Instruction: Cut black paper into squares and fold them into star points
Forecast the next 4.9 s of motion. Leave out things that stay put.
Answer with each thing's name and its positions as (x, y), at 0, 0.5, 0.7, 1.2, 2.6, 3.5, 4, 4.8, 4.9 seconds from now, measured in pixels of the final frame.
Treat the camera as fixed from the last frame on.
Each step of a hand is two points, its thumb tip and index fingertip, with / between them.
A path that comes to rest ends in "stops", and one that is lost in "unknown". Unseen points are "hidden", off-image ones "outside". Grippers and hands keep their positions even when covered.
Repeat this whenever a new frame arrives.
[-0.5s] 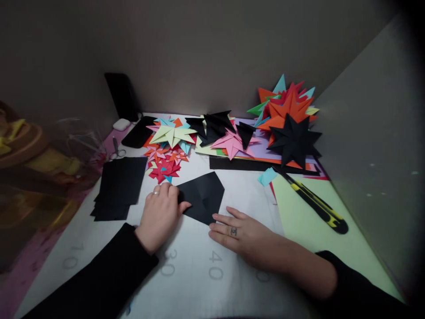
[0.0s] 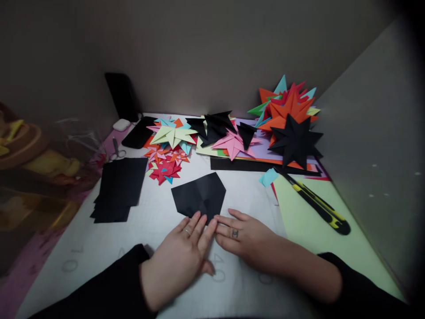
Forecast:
partly folded black paper: (201, 196) (200, 197) (200, 197) (200, 197) (196, 194) (194, 200) (215, 221) (216, 209) (217, 210)
left hand: (215, 268)/(214, 226) (190, 236)/(184, 213) (203, 238)/(203, 217) (207, 247)/(215, 229) (185, 228)/(178, 218) (196, 227)/(214, 210) (197, 221)/(214, 207) (195, 211)/(196, 192) (193, 212)/(197, 198)
right hand: (227, 248)/(215, 243) (225, 237)/(209, 218) (221, 239)/(207, 214) (215, 240)/(208, 205) (224, 225)/(216, 204) (231, 252)/(213, 219) (234, 239)/(219, 206) (232, 249)/(227, 208) (232, 250)/(226, 208)

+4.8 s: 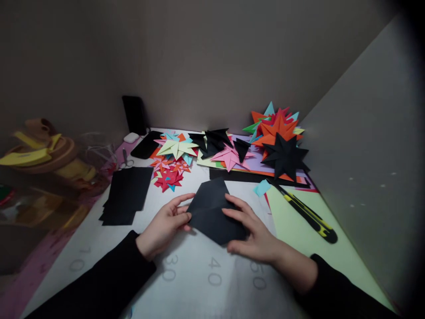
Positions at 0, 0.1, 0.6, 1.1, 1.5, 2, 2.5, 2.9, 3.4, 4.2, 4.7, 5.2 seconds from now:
partly folded black paper: (214, 213) (215, 214) (224, 211) (224, 206) (226, 203) (222, 204) (226, 210) (217, 201) (239, 197) (225, 213) (225, 211) (215, 204)
left hand: (196, 214)/(197, 198) (194, 215)/(197, 203) (197, 226)/(202, 218) (197, 218)/(188, 223) (197, 213)/(188, 207) (199, 218)/(198, 207) (213, 229)/(203, 239) (211, 224)/(200, 234) (209, 230)/(209, 240) (202, 211)/(203, 213) (211, 224)/(207, 223) (204, 223)/(202, 210)
right hand: (228, 250)/(224, 211) (228, 251)/(223, 212) (241, 221)/(239, 216) (236, 215)/(249, 222) (239, 208)/(250, 202) (238, 206)/(248, 200) (220, 229)/(225, 231) (247, 204)/(240, 204) (232, 210)/(241, 220) (222, 229)/(220, 231) (225, 222)/(224, 206) (229, 229)/(213, 222)

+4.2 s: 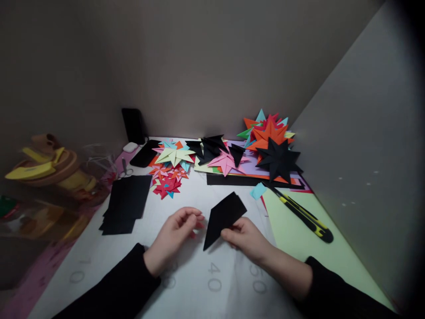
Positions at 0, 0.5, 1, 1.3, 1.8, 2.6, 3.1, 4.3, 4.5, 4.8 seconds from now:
partly folded black paper: (222, 217) (222, 215) (213, 209) stops
left hand: (199, 216)/(201, 218) (209, 228)/(205, 228) (203, 227)/(201, 215) (197, 232)/(207, 223) (203, 236)/(204, 237) (200, 227)/(199, 232) (199, 229)/(194, 233) (203, 223)/(200, 229) stops
right hand: (220, 233)/(218, 235) (222, 226)/(222, 210) (226, 232)/(210, 226) (224, 234)/(210, 230) (222, 232)/(217, 230) (224, 217)/(228, 226) (224, 214)/(227, 223) (223, 213)/(227, 220) stops

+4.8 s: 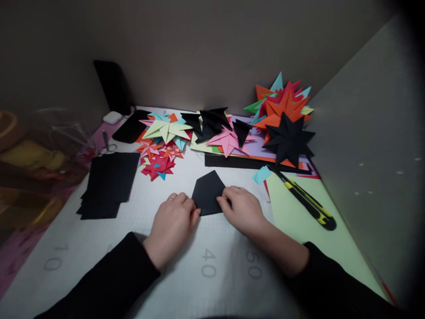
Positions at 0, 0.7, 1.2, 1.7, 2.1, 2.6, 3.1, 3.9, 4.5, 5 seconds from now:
left hand: (197, 210)/(192, 214) (180, 212)/(177, 219) (196, 237)/(198, 218) (189, 235)/(187, 217) (205, 246)/(207, 217) (210, 256)/(210, 218) (211, 253)/(209, 215) (216, 248)/(211, 215) (218, 251)/(211, 215) (212, 250)/(206, 216)
right hand: (221, 197)/(225, 203) (226, 195)/(231, 200) (226, 195)/(231, 200) (226, 196)/(232, 201) (226, 195)/(231, 200) (231, 195)/(231, 197) (231, 197)/(230, 196) (211, 239)/(205, 222) (234, 221)/(238, 217) (216, 223)/(208, 212)

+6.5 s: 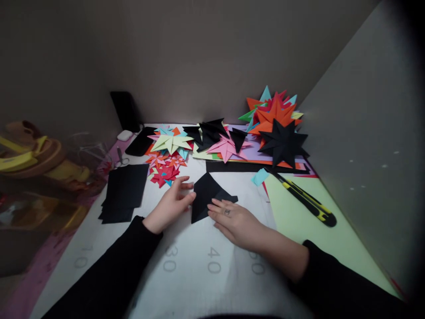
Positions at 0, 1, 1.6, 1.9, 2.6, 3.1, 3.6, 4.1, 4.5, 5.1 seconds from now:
partly folded black paper: (209, 197) (209, 201) (196, 215) (192, 211) (194, 213) (203, 207) (210, 212) (207, 192) (199, 197) (201, 194)
left hand: (196, 192)/(191, 179) (200, 197)/(192, 181) (204, 206)/(202, 200) (200, 202)/(197, 194) (201, 204)/(195, 196) (180, 185)/(173, 179) (194, 217)/(214, 219) (175, 183)/(178, 175) (196, 201)/(192, 191) (197, 217)/(212, 209)
right hand: (217, 223)/(208, 215) (225, 207)/(235, 215) (226, 208)/(230, 216) (229, 207)/(232, 214) (222, 211)/(229, 217) (232, 205)/(239, 217) (230, 222)/(222, 221) (234, 194)/(239, 206) (233, 209)/(219, 198) (228, 213)/(213, 203)

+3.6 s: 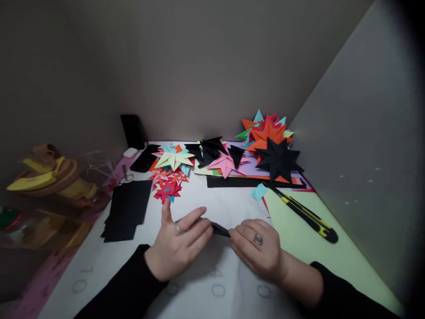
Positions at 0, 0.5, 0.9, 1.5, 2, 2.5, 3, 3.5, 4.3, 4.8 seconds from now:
partly folded black paper: (214, 228) (210, 207) (202, 212) (204, 210) (199, 216) (199, 222) (199, 227) stops
left hand: (198, 234)/(218, 235) (181, 199)/(183, 191) (200, 217)/(195, 207) (201, 234)/(216, 225) (203, 239)/(212, 230) (204, 231)/(204, 241) (204, 232)/(198, 247) (199, 235)/(196, 248) stops
right hand: (233, 238)/(225, 237) (236, 209)/(241, 222) (236, 225)/(222, 213) (231, 230)/(215, 219) (227, 231)/(216, 225) (224, 229)/(220, 230) (225, 226)/(222, 229) (225, 222)/(225, 229) stops

